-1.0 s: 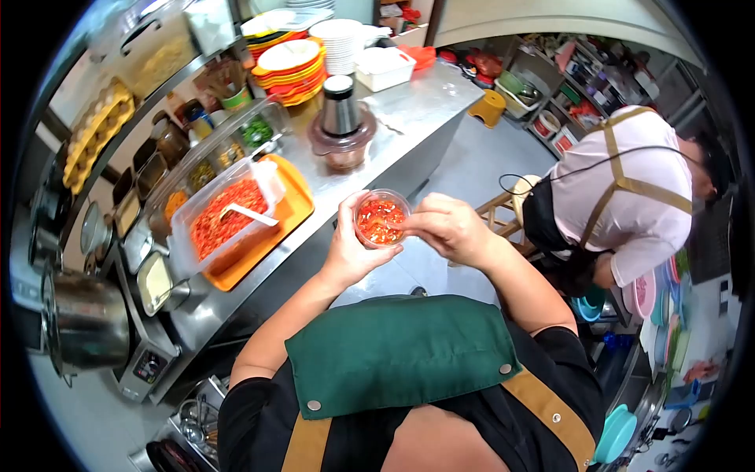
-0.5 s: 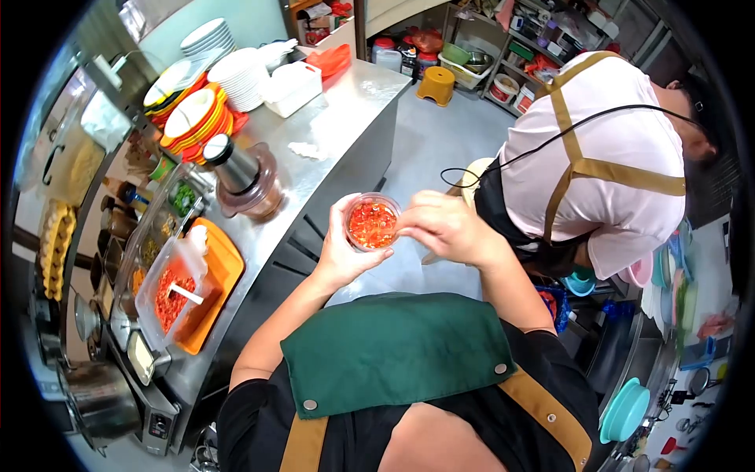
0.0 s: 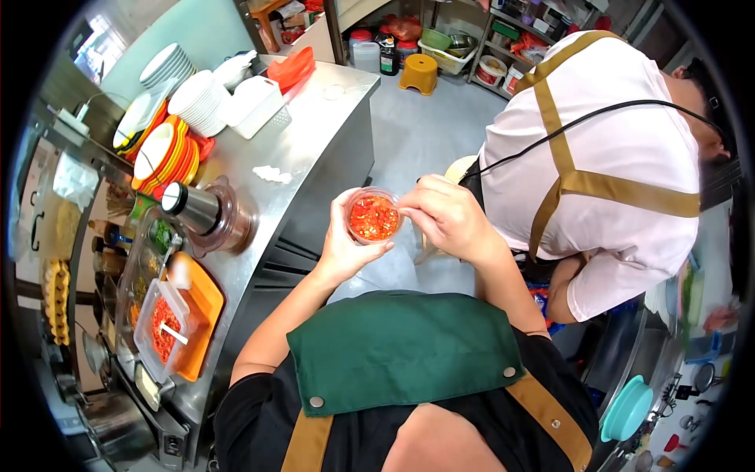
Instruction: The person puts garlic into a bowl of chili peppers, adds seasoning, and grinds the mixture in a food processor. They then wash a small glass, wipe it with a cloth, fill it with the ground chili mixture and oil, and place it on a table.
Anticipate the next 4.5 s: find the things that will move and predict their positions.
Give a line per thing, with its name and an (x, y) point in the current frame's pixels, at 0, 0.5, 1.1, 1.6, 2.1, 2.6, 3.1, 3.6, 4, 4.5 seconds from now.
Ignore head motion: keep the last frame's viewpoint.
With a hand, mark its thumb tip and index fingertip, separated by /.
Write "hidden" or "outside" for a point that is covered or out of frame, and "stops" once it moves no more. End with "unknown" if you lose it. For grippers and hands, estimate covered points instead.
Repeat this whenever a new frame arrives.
small glass of chili mixture: (347, 196) (378, 131) (309, 67) (287, 49) (326, 30) outside outside outside outside (231, 6)
small clear lid: (334, 90) hidden hidden (333, 96) (323, 16) outside outside outside outside (230, 9)
right hand: (408, 216)/(406, 209) (409, 123)/(407, 119) (348, 46)/(349, 48) (336, 92)/(331, 91) (325, 12)/(321, 10) outside outside outside outside outside/(233, 4)

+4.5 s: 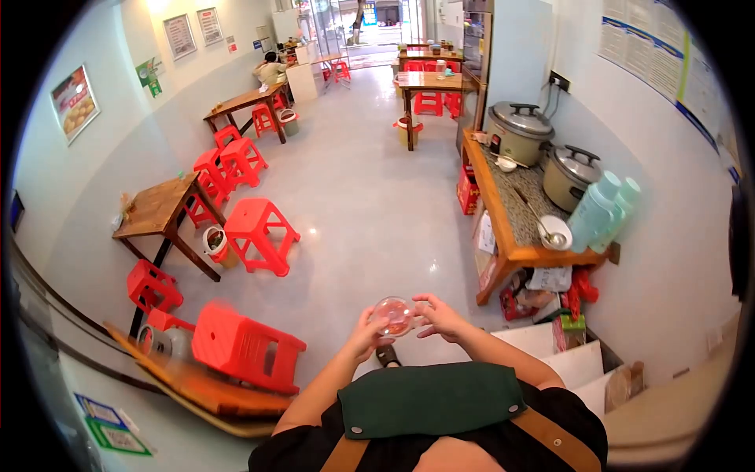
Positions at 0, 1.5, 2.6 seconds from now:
small glass of chili mixture: (393, 319) (385, 96) (443, 79)
small clear lid: (393, 314) (385, 96) (444, 79)
left hand: (388, 319)/(383, 309) (384, 93)/(384, 98) (444, 77)/(445, 80)
right hand: (416, 306)/(415, 302) (456, 146)/(459, 151) (431, 130)/(431, 133)

